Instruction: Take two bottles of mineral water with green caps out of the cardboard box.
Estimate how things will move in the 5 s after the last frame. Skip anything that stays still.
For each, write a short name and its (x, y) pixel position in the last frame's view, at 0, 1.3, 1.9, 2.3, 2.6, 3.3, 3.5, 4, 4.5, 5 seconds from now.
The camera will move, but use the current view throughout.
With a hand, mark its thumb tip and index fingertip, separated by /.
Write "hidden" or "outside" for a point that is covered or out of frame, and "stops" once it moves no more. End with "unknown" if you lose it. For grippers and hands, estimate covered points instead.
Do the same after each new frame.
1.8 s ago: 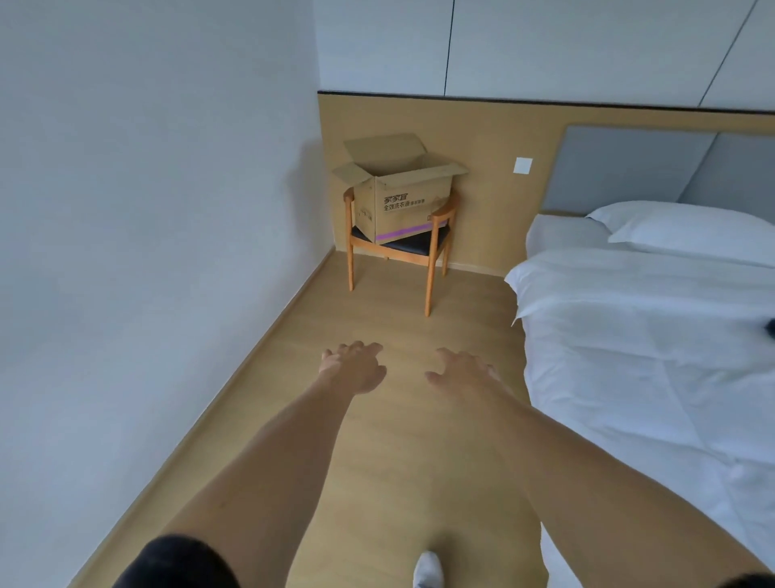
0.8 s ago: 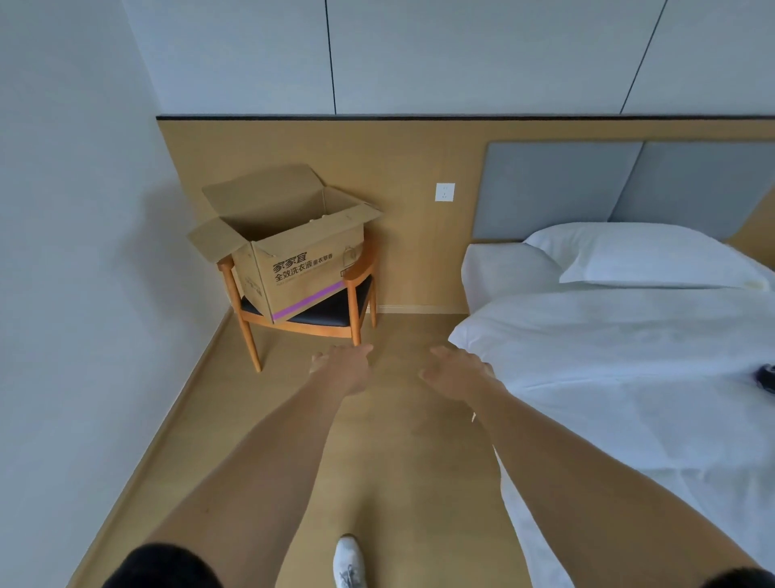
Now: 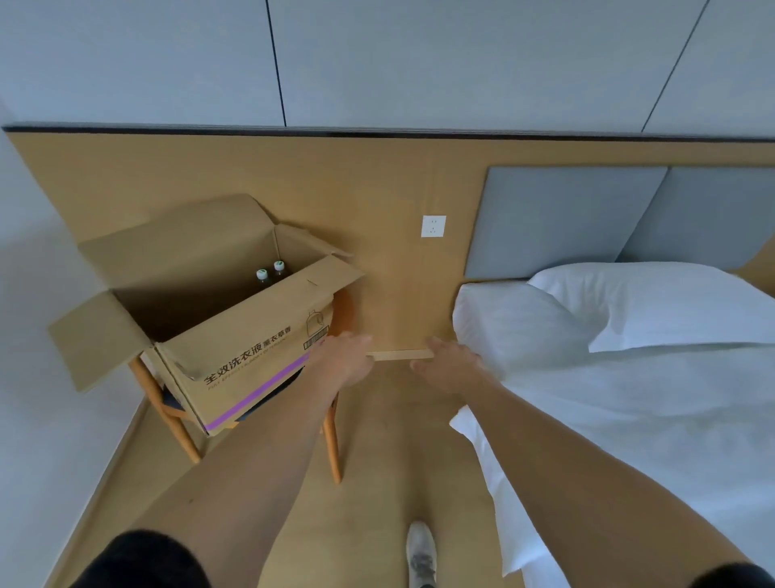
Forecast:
green-label water bottle: (264, 281) (264, 281) (259, 277) (259, 277) (244, 286) (233, 316) (235, 320) (227, 295) (230, 272) (205, 246)
green-label water bottle: (281, 272) (281, 272) (272, 268) (273, 271) (266, 277) (249, 301) (253, 307) (254, 290) (246, 252) (230, 239)
left hand: (370, 355)/(369, 338) (241, 258)/(231, 251) (262, 283)/(249, 276) (263, 276)/(255, 275) (249, 287)/(240, 286) (237, 326)/(226, 313) (241, 329)/(228, 320) (229, 295)/(227, 293) (209, 263)/(232, 267) (204, 234)/(213, 245)
right hand: (414, 361)/(426, 345) (279, 248)/(281, 239) (282, 274)/(273, 259) (282, 272)/(273, 264) (270, 280)/(264, 275) (253, 306)/(242, 299) (260, 314)/(247, 305) (248, 283)/(250, 289) (231, 234)/(231, 255) (207, 218)/(208, 244)

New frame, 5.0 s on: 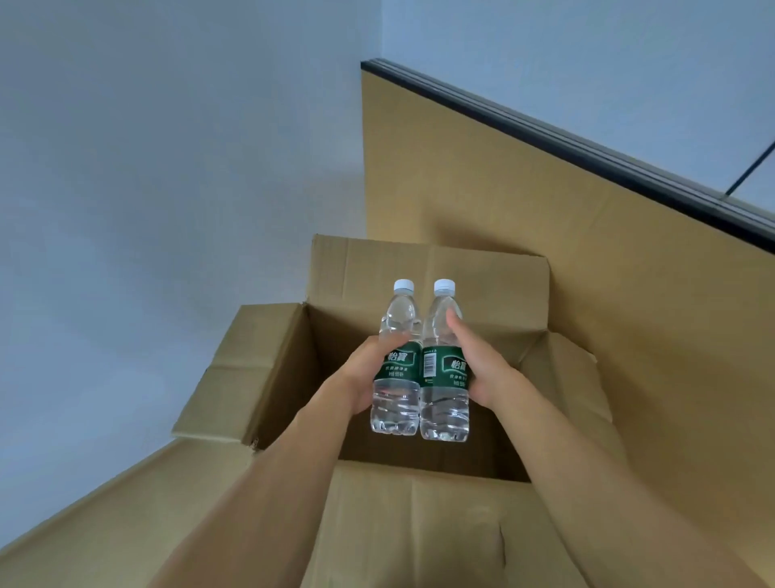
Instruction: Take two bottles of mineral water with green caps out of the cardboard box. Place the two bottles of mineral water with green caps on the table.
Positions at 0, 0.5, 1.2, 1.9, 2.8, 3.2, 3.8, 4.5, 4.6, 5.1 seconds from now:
green-label water bottle: (398, 361) (352, 406) outside hidden hidden hidden hidden hidden hidden hidden
green-label water bottle: (444, 364) (400, 388) outside hidden hidden hidden hidden hidden hidden hidden
left hand: (414, 336)/(421, 348) (358, 365)/(364, 375) outside unknown
right hand: (440, 310)/(421, 333) (380, 356)/(369, 367) outside unknown

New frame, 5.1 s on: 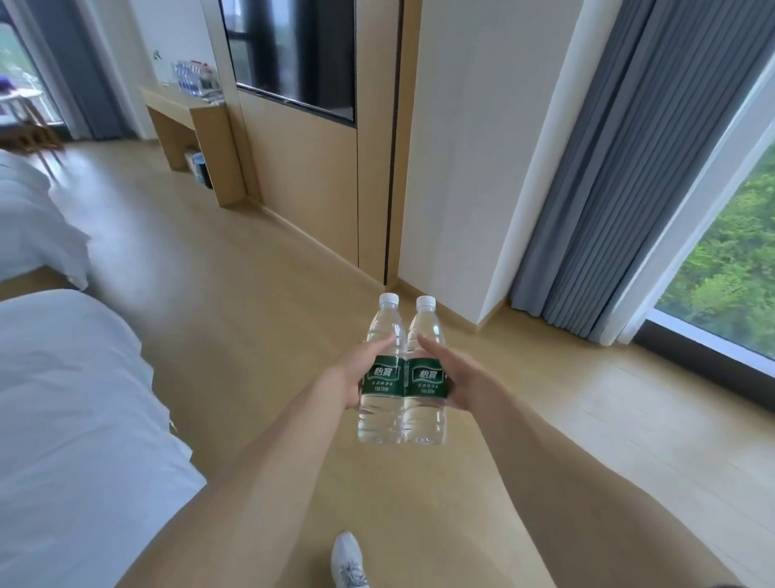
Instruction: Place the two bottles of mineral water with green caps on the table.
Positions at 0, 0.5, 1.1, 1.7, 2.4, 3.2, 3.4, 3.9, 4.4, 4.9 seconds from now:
green-label water bottle: (383, 372) (323, 271) (270, 217) (249, 181) (206, 146) (169, 125) (163, 124) (137, 114) (120, 106) (114, 94)
green-label water bottle: (425, 375) (354, 270) (296, 214) (275, 176) (225, 144) (184, 127) (178, 125) (152, 115) (134, 105) (127, 95)
left hand: (403, 336)/(408, 360) (334, 240)/(342, 263) (275, 196)/(269, 209) (251, 163)/(252, 177) (208, 129)/(205, 141) (169, 113)/(171, 122) (163, 111)/(165, 122) (137, 103)/(141, 111) (121, 93)/(121, 103) (113, 82)/(117, 93)
right hand: (410, 338)/(405, 361) (340, 242)/(342, 263) (283, 195)/(282, 216) (262, 160)/(261, 179) (212, 129)/(215, 146) (172, 114)/(175, 129) (166, 113)/(168, 127) (140, 104)/(143, 116) (122, 94)/(127, 106) (115, 84)/(119, 96)

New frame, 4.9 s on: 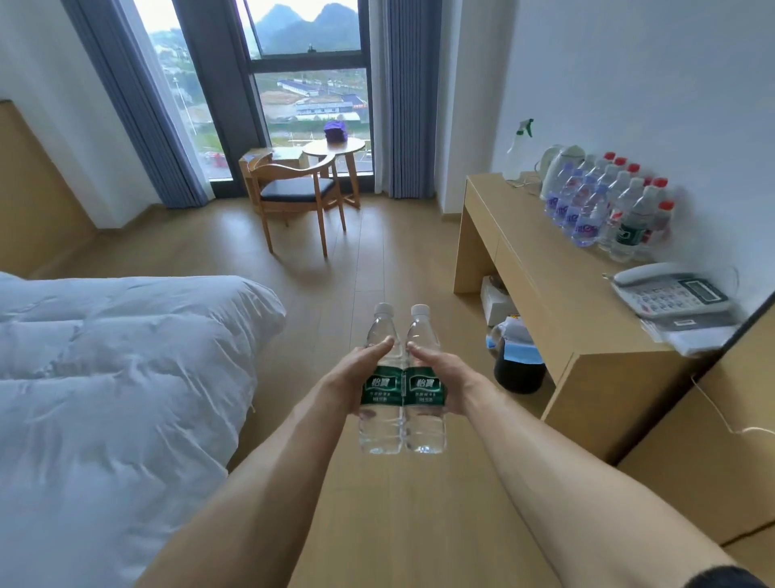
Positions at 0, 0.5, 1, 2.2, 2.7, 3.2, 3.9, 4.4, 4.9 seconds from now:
green-label water bottle: (381, 383) (389, 300) (389, 232) (543, 205) (575, 210) (576, 215) (573, 210) (592, 209) (592, 208)
green-label water bottle: (424, 383) (421, 299) (412, 237) (561, 218) (592, 220) (588, 225) (583, 226) (593, 227) (605, 223)
left hand: (400, 341)/(398, 363) (403, 266)/(406, 290) (403, 207)/(405, 228) (561, 190)/(563, 195) (582, 210)/(586, 205) (577, 215)/(594, 208) (591, 199)/(607, 192) (611, 195)/(623, 191) (610, 195)/(622, 190)
right hand: (404, 346)/(401, 368) (402, 270)/(406, 289) (402, 212)/(409, 228) (564, 198)/(567, 207) (587, 203)/(609, 218) (579, 219)/(604, 220) (582, 220)/(608, 216) (593, 220)/(617, 220) (605, 217)/(625, 213)

